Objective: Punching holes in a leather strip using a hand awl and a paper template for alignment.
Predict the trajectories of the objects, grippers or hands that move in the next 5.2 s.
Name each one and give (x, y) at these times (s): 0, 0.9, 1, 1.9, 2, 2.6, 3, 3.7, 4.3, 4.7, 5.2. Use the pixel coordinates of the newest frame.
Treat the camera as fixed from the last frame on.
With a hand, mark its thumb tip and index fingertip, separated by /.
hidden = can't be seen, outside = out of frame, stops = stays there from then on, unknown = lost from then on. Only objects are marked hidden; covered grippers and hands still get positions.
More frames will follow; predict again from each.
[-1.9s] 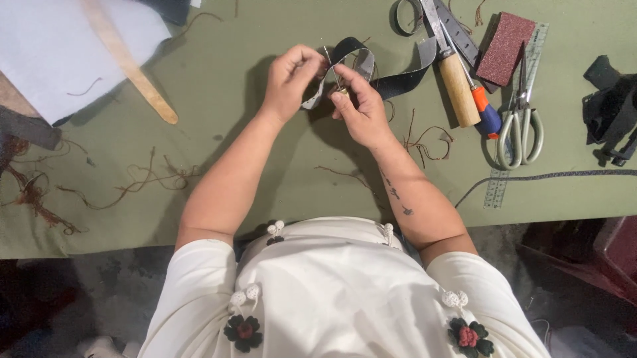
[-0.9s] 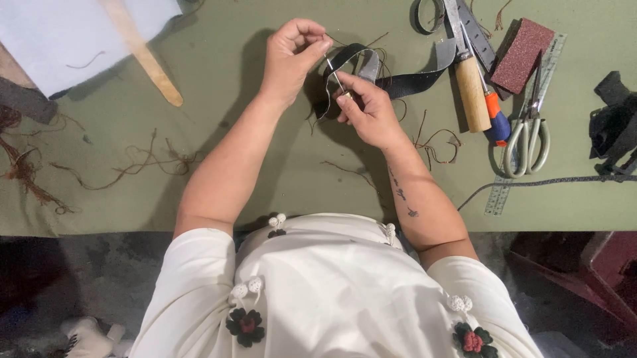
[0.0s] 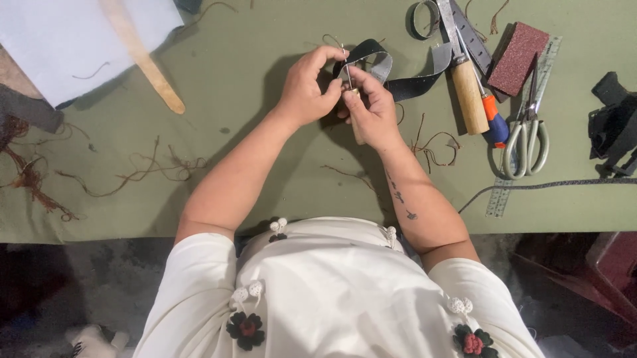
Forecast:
black leather strip with grey backing: (381, 60) (374, 65) (374, 65) (370, 64) (370, 64) (369, 68) (380, 63) (380, 65) (372, 65) stops
long brown stitching thread: (331, 38) (331, 51) (330, 52) (331, 45) (331, 45) (335, 53) (337, 35) (338, 39) (341, 42) (341, 41) (333, 34)
left hand: (334, 80)/(343, 60) (322, 49)/(331, 44) (321, 50)/(330, 47) (316, 46)/(325, 40) (317, 44)/(325, 40) (321, 44)/(340, 57) (355, 88)/(342, 52) (338, 67)/(338, 64) (339, 67)/(338, 67) (339, 67)/(338, 66) (326, 55)/(325, 63)
right hand: (347, 92)/(349, 68) (340, 98)/(338, 76) (339, 99)/(337, 77) (339, 98)/(336, 79) (338, 100)/(336, 79) (343, 100)/(338, 80) (350, 91)/(348, 73) (345, 94)/(344, 75) (344, 96)/(342, 76) (347, 94)/(342, 75) (339, 97)/(339, 72)

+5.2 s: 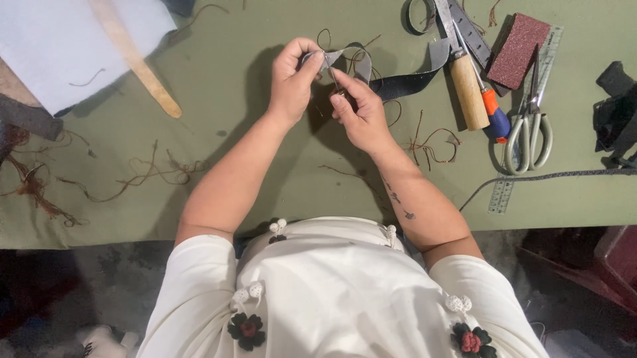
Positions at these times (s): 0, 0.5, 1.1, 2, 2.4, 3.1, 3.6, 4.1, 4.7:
wooden-handled hand awl: (339, 95) (340, 111) (342, 110) (340, 98) (341, 97) (340, 98) (344, 100) (348, 91) (357, 87)
long brown stitching thread: (326, 33) (369, 67) (371, 66) (368, 62) (368, 60) (369, 61) (368, 60) (350, 56) (343, 58)
right hand: (335, 96)/(334, 71) (333, 97)/(326, 67) (336, 101)/(331, 66) (337, 105)/(329, 65) (337, 104)/(330, 66) (332, 104)/(328, 67) (334, 106)/(329, 72) (337, 94)/(341, 67) (345, 88)/(356, 53)

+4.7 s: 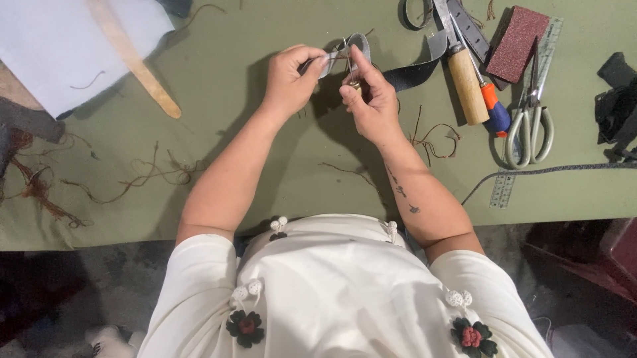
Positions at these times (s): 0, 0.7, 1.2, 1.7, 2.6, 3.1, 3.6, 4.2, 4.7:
black leather strip with grey backing: (362, 47) (355, 73) (344, 70) (69, 43) (268, 91) (267, 93) (308, 66) stops
wooden-handled hand awl: (354, 85) (462, 115) (570, 149) (565, 147) (368, 102) (369, 100) (339, 98) (334, 98) (332, 97)
long brown stitching thread: (340, 56) (395, 66) (430, 74) (352, 107) (207, 99) stops
left hand: (325, 59)/(328, 61) (312, 54)/(318, 59) (275, 26)/(282, 21) outside (331, 73)/(324, 57) (328, 71)/(323, 71) (308, 69)/(306, 57) (307, 62)/(314, 62) (307, 64)/(316, 60)
right hand: (343, 85)/(353, 51) (471, 86)/(504, 54) (597, 124)/outside (599, 123)/outside (356, 79)/(359, 73) (353, 76)/(361, 61) (331, 101)/(330, 74) (327, 102)/(325, 77) (326, 101)/(324, 76)

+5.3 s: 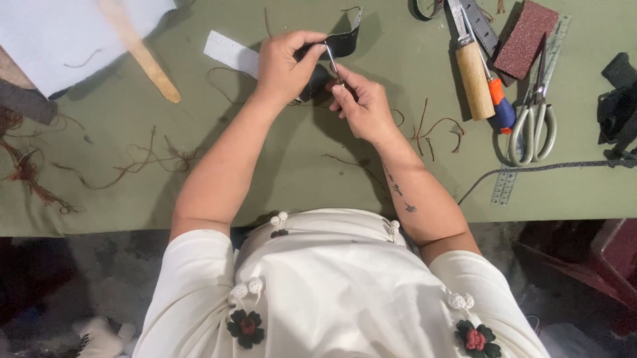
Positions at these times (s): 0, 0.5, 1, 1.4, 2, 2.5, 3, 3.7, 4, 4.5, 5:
black leather strip with grey backing: (315, 78) (306, 66) (307, 68) (273, 73) (309, 28) (264, 53) (263, 60) (260, 72) (258, 72) (292, 78) (292, 92)
wooden-handled hand awl: (339, 84) (340, 85) (340, 84) (344, 90) (370, 67) (347, 79) (342, 83) (339, 87) (337, 91) (342, 99) (340, 83)
long brown stitching thread: (213, 80) (216, 81) (216, 82) (216, 83) (287, 97) (236, 100) (234, 100) (235, 102) (235, 102) (234, 101) (294, 96)
left hand: (323, 46)/(326, 38) (320, 48)/(326, 48) (324, 52)/(328, 52) (328, 62)/(333, 63) (234, 35)/(251, 12) (328, 70)/(330, 42) (325, 59)/(328, 49) (321, 55)/(323, 62) (314, 49)/(316, 59) (315, 52)/(314, 62) (309, 52)/(317, 65)
right hand: (334, 87)/(332, 63) (335, 89)/(332, 66) (336, 90)/(333, 65) (339, 87)/(330, 67) (363, 65)/(364, 43) (342, 81)/(340, 58) (335, 87)/(331, 65) (334, 86)/(329, 63) (333, 93)/(327, 62) (339, 98)/(325, 61) (339, 88)/(334, 68)

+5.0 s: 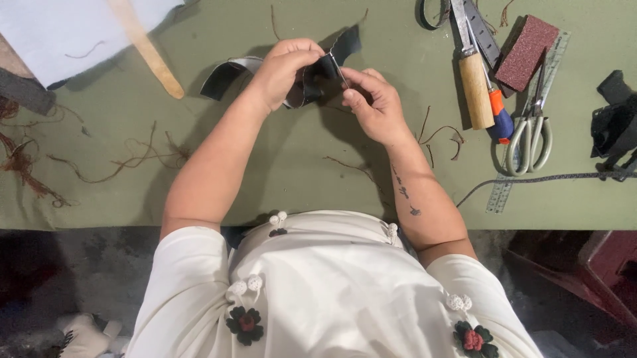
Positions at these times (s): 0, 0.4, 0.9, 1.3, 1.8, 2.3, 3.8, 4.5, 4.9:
black leather strip with grey backing: (299, 93) (303, 97) (299, 102) (297, 101) (299, 103) (299, 107) (255, 26) (296, 49) (283, 40)
wooden-handled hand awl: (347, 87) (351, 89) (351, 90) (351, 93) (353, 91) (351, 95) (589, 143) (599, 160) (606, 182)
long brown stitching thread: (301, 97) (287, 105) (304, 102) (302, 103) (308, 102) (310, 103) (391, 39) (401, 87) (420, 72)
left hand: (318, 55)/(325, 68) (323, 73)/(343, 48) (316, 67)/(334, 65) (313, 66)/(333, 63) (322, 75)/(332, 64) (320, 77)/(335, 74) outside (257, 27)/(260, 18) (219, 6)/(230, 4)
right hand: (345, 92)/(341, 72) (352, 89)/(343, 80) (348, 91)/(343, 83) (350, 95)/(346, 87) (352, 92)/(348, 84) (347, 95)/(347, 90) (625, 104)/(618, 110) outside outside/(630, 174)

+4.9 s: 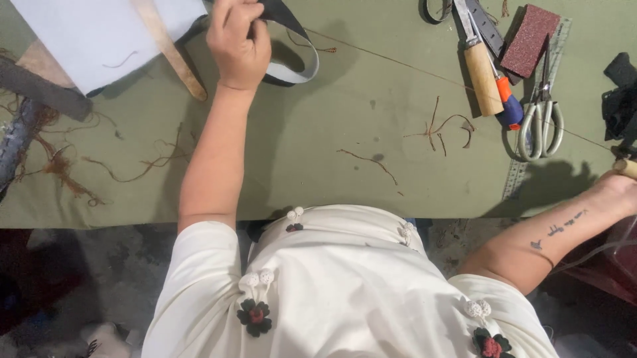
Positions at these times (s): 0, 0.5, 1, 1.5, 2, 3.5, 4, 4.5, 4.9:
black leather strip with grey backing: (303, 42) (273, 22) (349, 63) (332, 55) (330, 50) (333, 43) (333, 44) stops
wooden-handled hand awl: (626, 168) (572, 129) (385, 88) (358, 89) (356, 87) (354, 90) (355, 91) (366, 81) (370, 80)
long brown stitching thread: (428, 73) (378, 88) (429, 103) (412, 96) (412, 95) (417, 96) (416, 98) (422, 99) (424, 97)
left hand: (245, 14)/(256, 11) (225, 2)/outside (352, 62)/(348, 66) (340, 58)/(346, 42) (342, 59)/(348, 55) (343, 58)/(345, 60) (339, 65)/(340, 71) (346, 67)/(345, 63) (351, 68)/(354, 67)
right hand: outside (612, 100)/(603, 95) (359, 79)/(364, 62) (357, 91)/(348, 78) (350, 90)/(343, 72) (353, 95)/(339, 82) (352, 95)/(344, 102) (362, 81)/(352, 72) (367, 80)/(358, 69)

